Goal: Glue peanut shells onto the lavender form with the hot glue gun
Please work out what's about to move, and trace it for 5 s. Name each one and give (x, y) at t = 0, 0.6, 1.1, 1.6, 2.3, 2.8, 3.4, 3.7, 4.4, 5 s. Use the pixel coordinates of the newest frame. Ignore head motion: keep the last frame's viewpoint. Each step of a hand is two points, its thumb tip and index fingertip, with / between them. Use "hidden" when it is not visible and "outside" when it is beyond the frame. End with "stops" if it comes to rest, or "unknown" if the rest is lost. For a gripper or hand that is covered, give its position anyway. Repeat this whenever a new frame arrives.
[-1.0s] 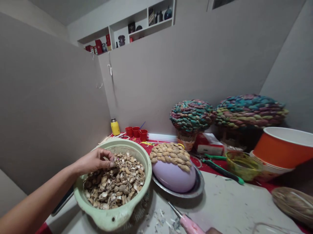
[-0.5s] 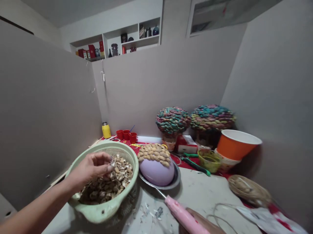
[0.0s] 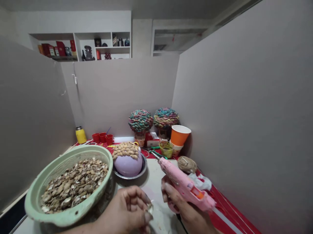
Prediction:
pink hot glue gun: (186, 185) (176, 180) (172, 185) (171, 188) (175, 195) (173, 197) (171, 200) stops
peanut shell: (150, 209) (159, 195) (158, 201) (155, 200) (141, 179) (140, 175) stops
left hand: (157, 219)/(147, 206) (158, 188)/(155, 191) (157, 196)/(154, 194) (154, 197)/(152, 191) (141, 178)/(137, 175) (140, 174)/(136, 171) (141, 175)/(136, 172) (142, 175)/(136, 172) (141, 175)/(136, 171) (140, 173)/(136, 169)
right hand: (163, 187)/(164, 196) (161, 184)/(164, 192) (156, 186)/(160, 195) (156, 191)/(157, 192) (167, 198)/(162, 199) unknown

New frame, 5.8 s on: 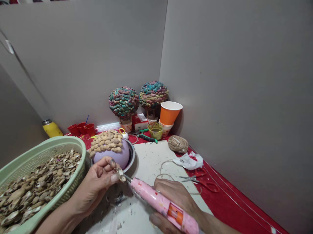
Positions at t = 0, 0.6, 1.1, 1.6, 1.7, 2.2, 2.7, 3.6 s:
pink hot glue gun: (162, 204) (157, 201) (158, 202) (160, 205) (161, 203) (160, 205) stops
right hand: (154, 214)/(163, 213) (153, 215)/(161, 212) (154, 210)/(162, 215) (153, 215)/(161, 217) (153, 214)/(161, 215) (153, 215)/(164, 218) (152, 217)/(164, 220) (153, 214)/(163, 217)

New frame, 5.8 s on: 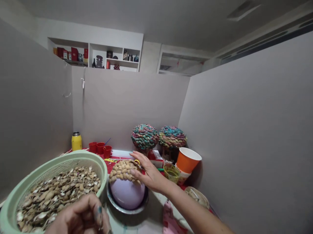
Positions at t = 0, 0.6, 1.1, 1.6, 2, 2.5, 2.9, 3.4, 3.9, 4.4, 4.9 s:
lavender form partly covered with peanut shells: (128, 186) (130, 182) (133, 182) (133, 182) (135, 183) (129, 183) (128, 185) stops
right hand: (131, 172)/(130, 155) (132, 161)/(128, 159) (133, 162)/(129, 159) (132, 163)/(129, 159) (133, 163)/(129, 159) (137, 161)/(134, 156) (137, 184)/(133, 182) (134, 182)/(132, 183) (136, 184)/(133, 184) (136, 183)/(135, 188) (135, 204)/(129, 194)

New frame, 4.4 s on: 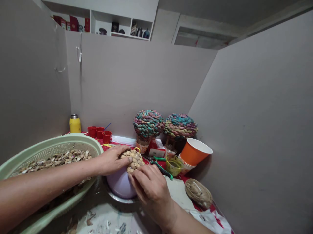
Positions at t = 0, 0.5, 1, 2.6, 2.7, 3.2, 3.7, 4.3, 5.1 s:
left hand: (131, 158)/(133, 148) (131, 158)/(133, 149) (131, 158)/(131, 148) outside outside outside outside (131, 231)/outside (131, 225)/outside
right hand: (133, 174)/(131, 178) (130, 196)/(124, 184) (135, 187)/(127, 176) unknown

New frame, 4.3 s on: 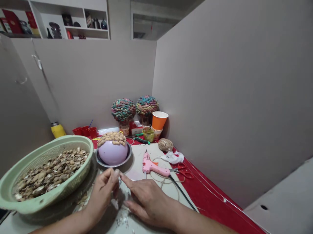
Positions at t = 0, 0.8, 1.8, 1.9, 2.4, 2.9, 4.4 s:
pink hot glue gun: (152, 166) (152, 166) (149, 164) (150, 164) (174, 141) (158, 142) (166, 153)
left hand: (118, 171)/(116, 187) (120, 172)/(119, 188) (136, 232)/(147, 225) outside/(147, 229) outside/(142, 233) (137, 220)/(138, 226) (133, 202)/(134, 207)
right hand: (127, 204)/(121, 176) (127, 210)/(120, 183) (153, 170)/(146, 160) (152, 170)/(146, 160) (153, 149)/(154, 145) (145, 147)/(143, 149) (149, 152)/(148, 156)

